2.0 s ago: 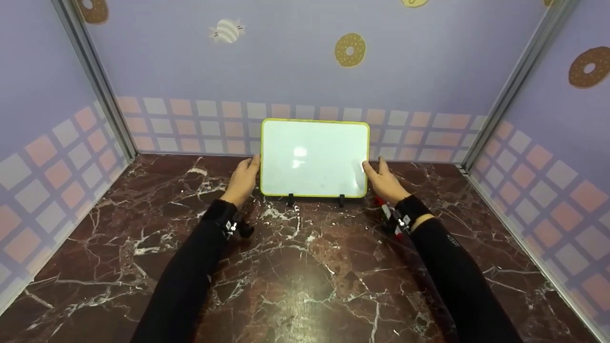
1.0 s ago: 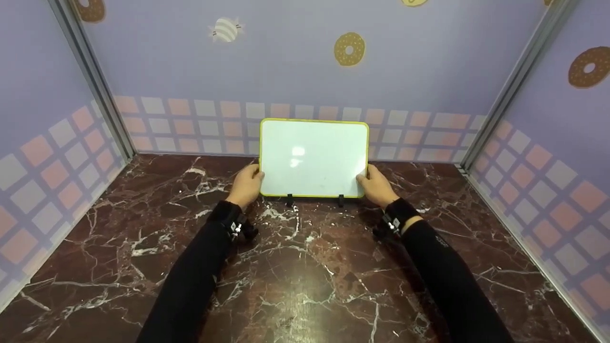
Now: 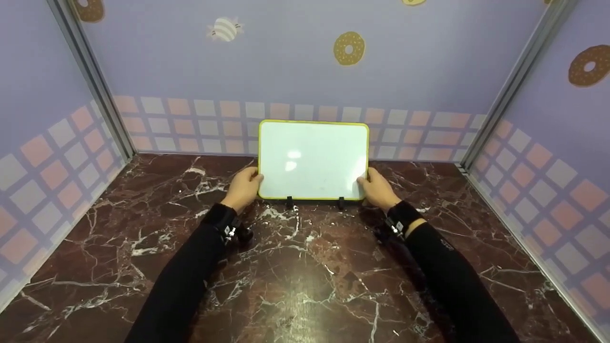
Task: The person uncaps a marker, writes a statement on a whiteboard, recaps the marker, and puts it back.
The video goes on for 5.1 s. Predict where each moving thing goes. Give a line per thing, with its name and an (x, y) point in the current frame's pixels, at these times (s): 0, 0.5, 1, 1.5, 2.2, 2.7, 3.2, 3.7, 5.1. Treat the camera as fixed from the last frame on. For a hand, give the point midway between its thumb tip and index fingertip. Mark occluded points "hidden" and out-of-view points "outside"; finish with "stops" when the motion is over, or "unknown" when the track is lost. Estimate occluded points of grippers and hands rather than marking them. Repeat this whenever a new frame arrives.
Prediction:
yellow-framed whiteboard on stand: (314, 160) (314, 163) (314, 168) (314, 174) (315, 181) (315, 187) (317, 191) (319, 194) (319, 196)
left hand: (260, 169) (259, 173) (259, 178) (258, 186) (258, 194) (258, 203) (258, 207) (258, 211) (259, 213)
right hand: (356, 172) (357, 176) (358, 182) (359, 189) (361, 196) (363, 199) (365, 202) (366, 207) (368, 208)

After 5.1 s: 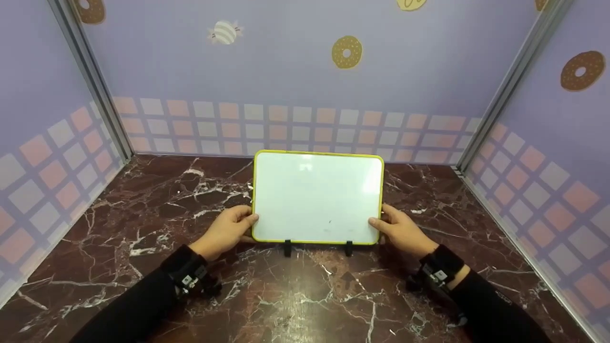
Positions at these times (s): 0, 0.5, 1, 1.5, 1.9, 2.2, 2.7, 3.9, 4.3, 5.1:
white marker with red end: hidden hidden (388, 221) (388, 221) (388, 221) (388, 220) (389, 219) (396, 173) (391, 169) (365, 177)
red marker cap: hidden hidden hidden hidden hidden hidden hidden (391, 147) (384, 143) (353, 151)
right hand: (366, 209) (372, 206) (381, 207) (383, 210) (382, 219) (383, 223) (386, 223) (392, 179) (386, 175) (365, 183)

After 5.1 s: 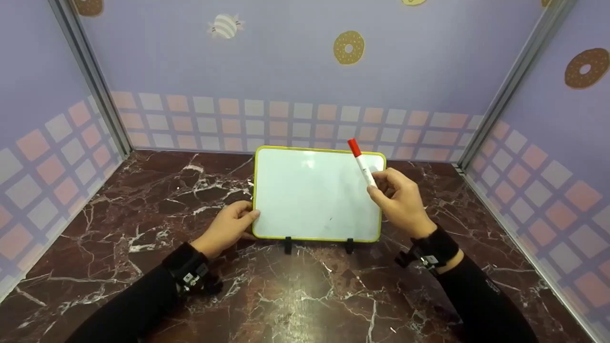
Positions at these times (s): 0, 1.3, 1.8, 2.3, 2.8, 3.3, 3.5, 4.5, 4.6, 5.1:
white marker with red end: (367, 174) (326, 199) (315, 216) (309, 228) (307, 233) (311, 236) (314, 240) (314, 244) stops
red marker cap: (355, 148) (309, 180) (294, 199) (285, 215) (283, 225) (285, 232) (290, 240) (290, 246) stops
left hand: (258, 208) (247, 184) (266, 197) (278, 206) (284, 222) (287, 232) (292, 241) (294, 249) stops
right hand: (366, 180) (330, 208) (321, 222) (316, 232) (315, 236) (317, 236) (313, 238) (310, 245) stops

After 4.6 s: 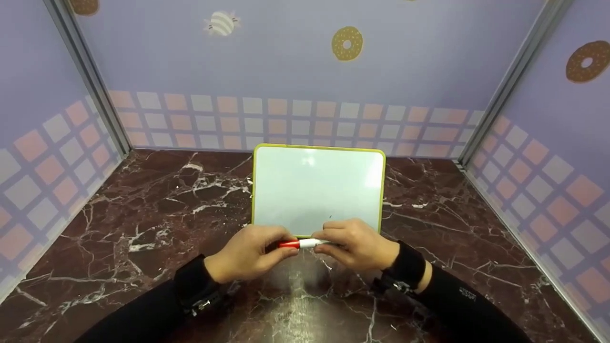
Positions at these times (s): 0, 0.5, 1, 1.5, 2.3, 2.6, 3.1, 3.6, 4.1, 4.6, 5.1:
white marker with red end: (314, 243) (313, 244) (330, 224) (346, 205) (343, 207) (345, 204) (349, 198) (354, 192) (355, 190) (347, 197) (341, 202)
red marker cap: (290, 245) (288, 246) (248, 211) (257, 217) (239, 200) (231, 200) (216, 205) (212, 212) stops
left hand: (293, 248) (291, 249) (258, 219) (263, 218) (242, 197) (230, 194) (221, 203) (216, 210) (214, 210) (217, 212) (207, 177)

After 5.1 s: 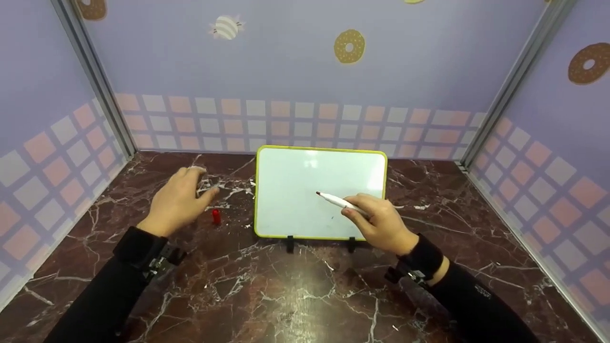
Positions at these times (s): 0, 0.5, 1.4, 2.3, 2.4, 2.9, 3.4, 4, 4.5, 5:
white marker with red end: (343, 203) (336, 210) (326, 226) (322, 237) (321, 237) (325, 232) (330, 230) (332, 233) (335, 236) (335, 237)
left hand: (211, 179) (263, 182) (303, 218) (303, 232) (303, 233) (302, 229) (307, 234) (310, 238) (311, 241) (311, 243)
right hand: (339, 205) (330, 213) (320, 226) (315, 236) (315, 236) (320, 230) (322, 228) (319, 234) (318, 237) (317, 239)

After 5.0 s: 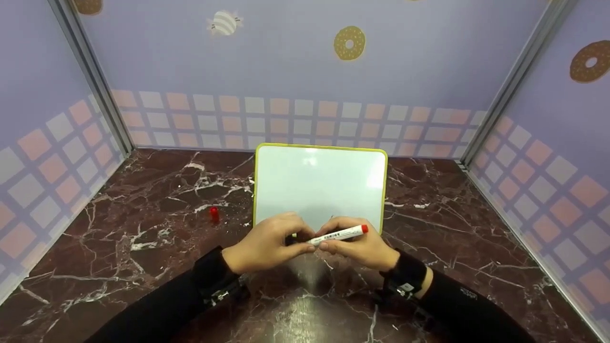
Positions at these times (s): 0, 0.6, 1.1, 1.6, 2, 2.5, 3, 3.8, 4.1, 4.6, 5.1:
white marker with red end: (335, 236) (338, 231) (341, 225) (342, 224) (344, 222) (344, 222) (344, 221) (324, 206) (316, 198) (303, 188) (300, 186)
left hand: (311, 242) (306, 234) (270, 181) (259, 175) (263, 185) (266, 186) stops
right hand: (316, 238) (321, 231) (325, 226) (327, 223) (327, 222) (327, 221) (327, 220) (309, 203) (301, 193) (290, 183) (286, 181)

